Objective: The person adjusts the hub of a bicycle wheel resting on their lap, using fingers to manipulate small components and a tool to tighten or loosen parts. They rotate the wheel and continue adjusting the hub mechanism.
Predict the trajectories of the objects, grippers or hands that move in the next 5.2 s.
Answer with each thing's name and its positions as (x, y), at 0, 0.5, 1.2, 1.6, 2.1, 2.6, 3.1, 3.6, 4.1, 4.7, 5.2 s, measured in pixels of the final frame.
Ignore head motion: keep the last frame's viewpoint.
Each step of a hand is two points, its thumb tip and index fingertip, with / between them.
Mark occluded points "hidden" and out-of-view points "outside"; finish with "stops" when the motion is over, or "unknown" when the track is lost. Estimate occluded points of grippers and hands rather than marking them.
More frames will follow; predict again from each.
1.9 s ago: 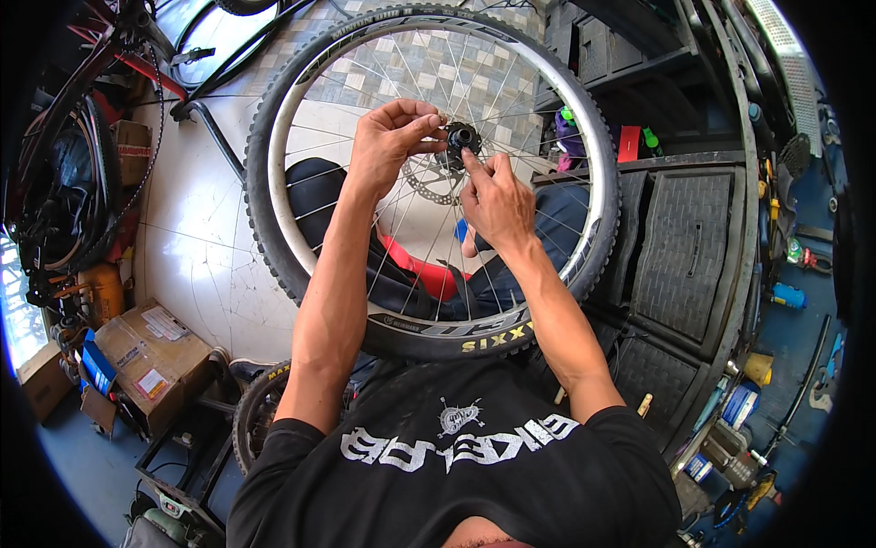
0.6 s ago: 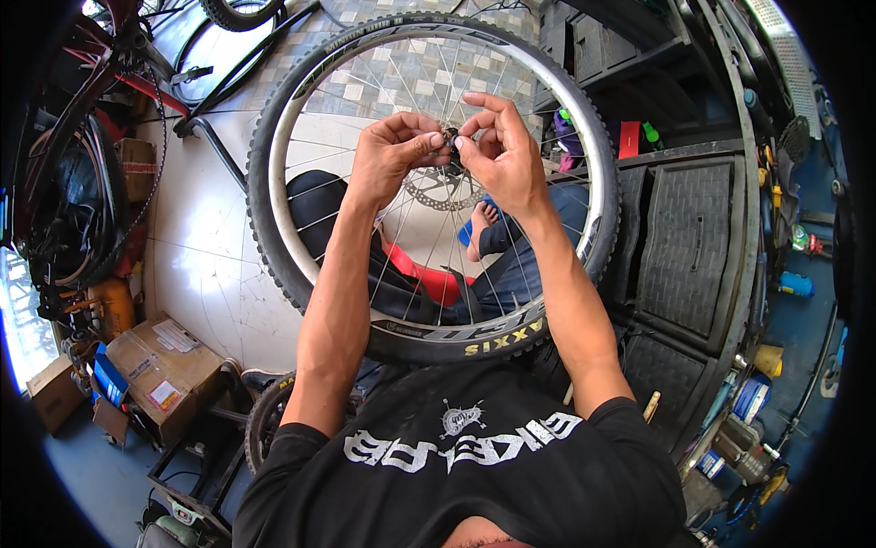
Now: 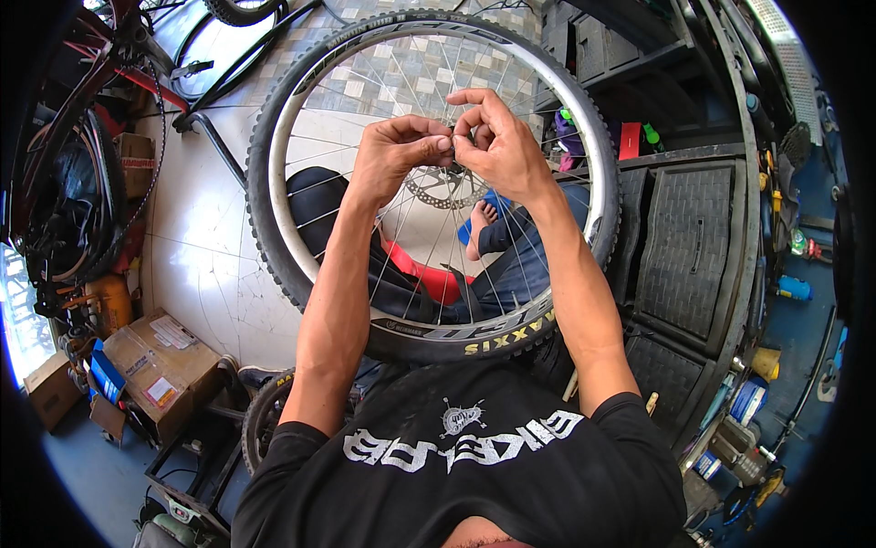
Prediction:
left hand: (444, 140)/(444, 132) (441, 131)/(443, 125) (428, 127)/(429, 121) stops
right hand: (459, 142)/(453, 103) (462, 132)/(468, 106) (465, 160)/(478, 145) (468, 156)/(485, 141) (471, 190)/(461, 161) (470, 189)/(457, 159) (469, 190)/(458, 156) (470, 194)/(458, 160) (468, 191)/(449, 150) (470, 197)/(451, 158) (473, 197)/(458, 157)

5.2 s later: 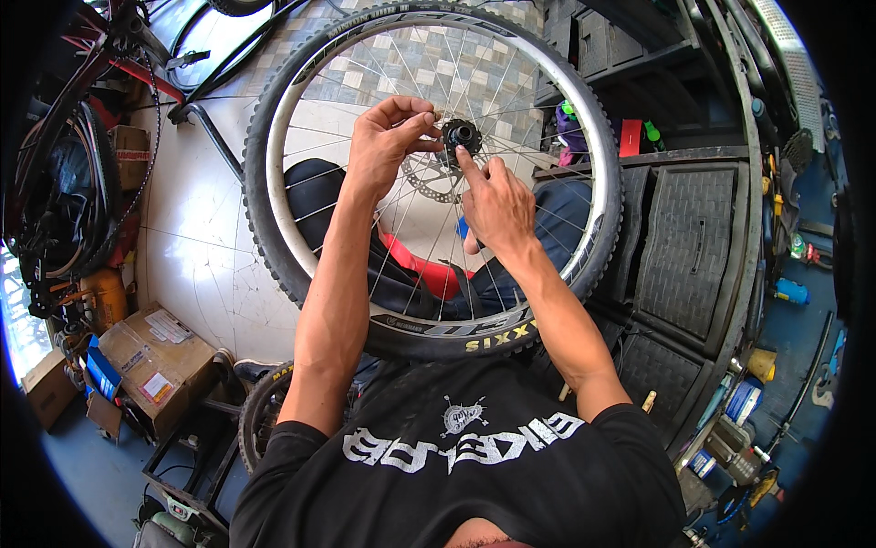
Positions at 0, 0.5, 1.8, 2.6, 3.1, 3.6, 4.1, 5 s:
right hand: (475, 191)/(461, 151) (473, 190)/(460, 148) (474, 193)/(460, 147) (471, 198)/(466, 144) (475, 191)/(463, 144) (483, 177)/(476, 144) (487, 172)/(462, 152) (483, 179)/(462, 152)

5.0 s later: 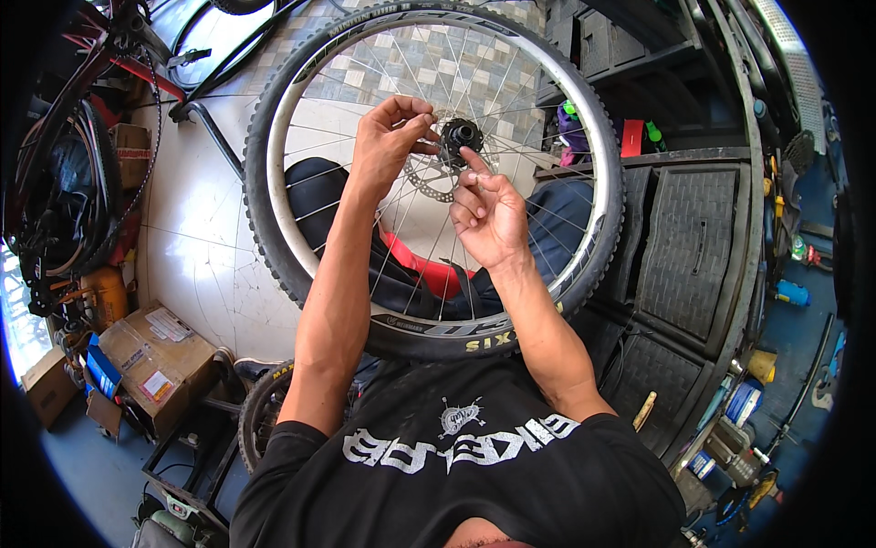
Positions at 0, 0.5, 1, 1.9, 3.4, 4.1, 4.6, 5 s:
right hand: (484, 178)/(463, 152) (480, 176)/(465, 148) (496, 178)/(482, 149) (494, 177)/(478, 148) (483, 178)/(467, 150) (481, 178)/(466, 147) (484, 182)/(470, 151) (475, 201)/(462, 160)

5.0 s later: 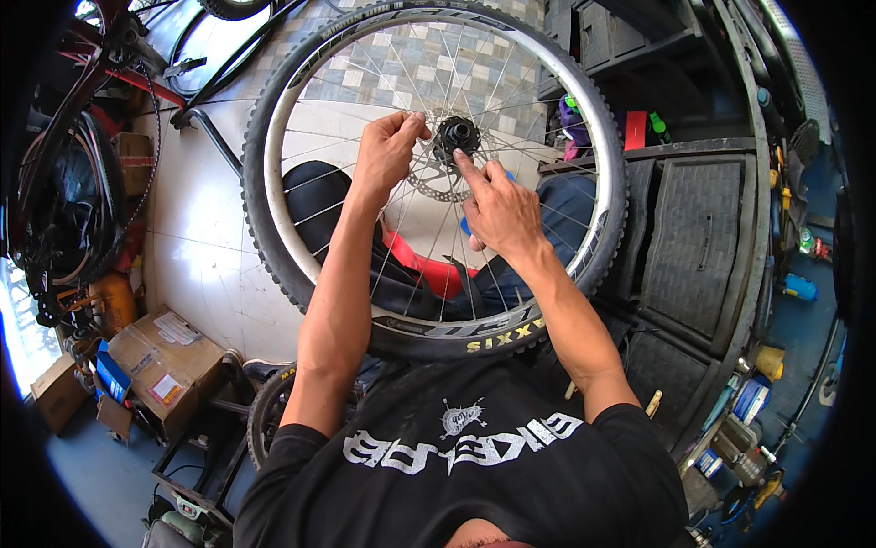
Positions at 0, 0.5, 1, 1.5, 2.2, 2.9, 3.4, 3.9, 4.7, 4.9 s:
left hand: (418, 114)/(423, 136) (413, 111)/(419, 136) (413, 112)/(417, 136) (412, 111)/(419, 138) (414, 111)/(419, 137) (424, 117)/(426, 134) (435, 122)/(437, 125) stops
right hand: (474, 199)/(460, 159) (466, 192)/(453, 150) (468, 189)/(460, 151) (469, 196)/(458, 155) (470, 192)/(458, 146) (477, 187)/(467, 137) (500, 165)/(479, 133) (483, 185)/(473, 149) (473, 194)/(464, 149) (472, 192)/(464, 150)

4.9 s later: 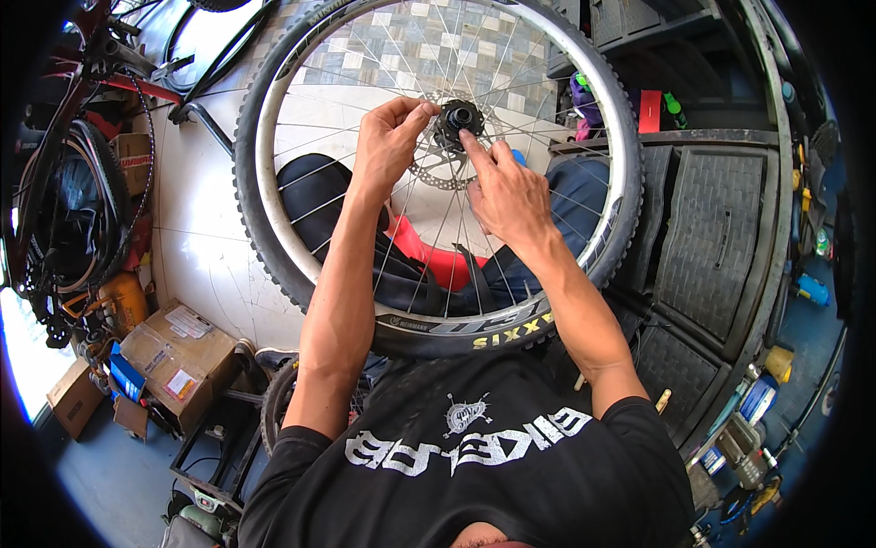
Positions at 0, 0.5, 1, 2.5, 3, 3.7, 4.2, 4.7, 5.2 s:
bicycle wheel with black Maxxis tire and disc rotor: (454, 136) (455, 136) (455, 136) (453, 140) (453, 135) (458, 129) (463, 123) stops
right hand: (478, 180)/(468, 136) (478, 173)/(467, 137) (476, 175)/(464, 135) (482, 178)/(470, 142) (482, 172)/(470, 136) (529, 112)/(533, 84) (531, 128)/(535, 102) (529, 130)/(535, 107) (527, 134)/(534, 112)

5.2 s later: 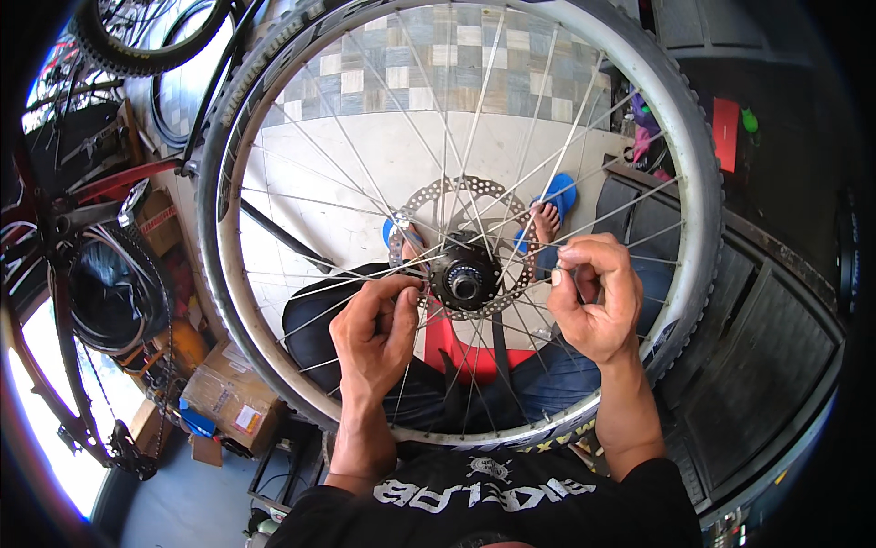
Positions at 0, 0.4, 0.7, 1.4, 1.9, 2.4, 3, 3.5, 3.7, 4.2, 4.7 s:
left hand: (405, 288)/(408, 281) (416, 294)/(416, 284) (409, 295)/(408, 283) (396, 277)/(396, 271) stops
right hand: (559, 271)/(570, 253) (561, 273)/(578, 252) (507, 293)/(513, 274) (492, 269)/(501, 248) (492, 280)/(510, 268) (484, 279)/(496, 277) (485, 281)/(506, 272) (488, 277)/(507, 271) (485, 279)/(507, 271) (488, 281)/(506, 263) (487, 278)/(505, 260)

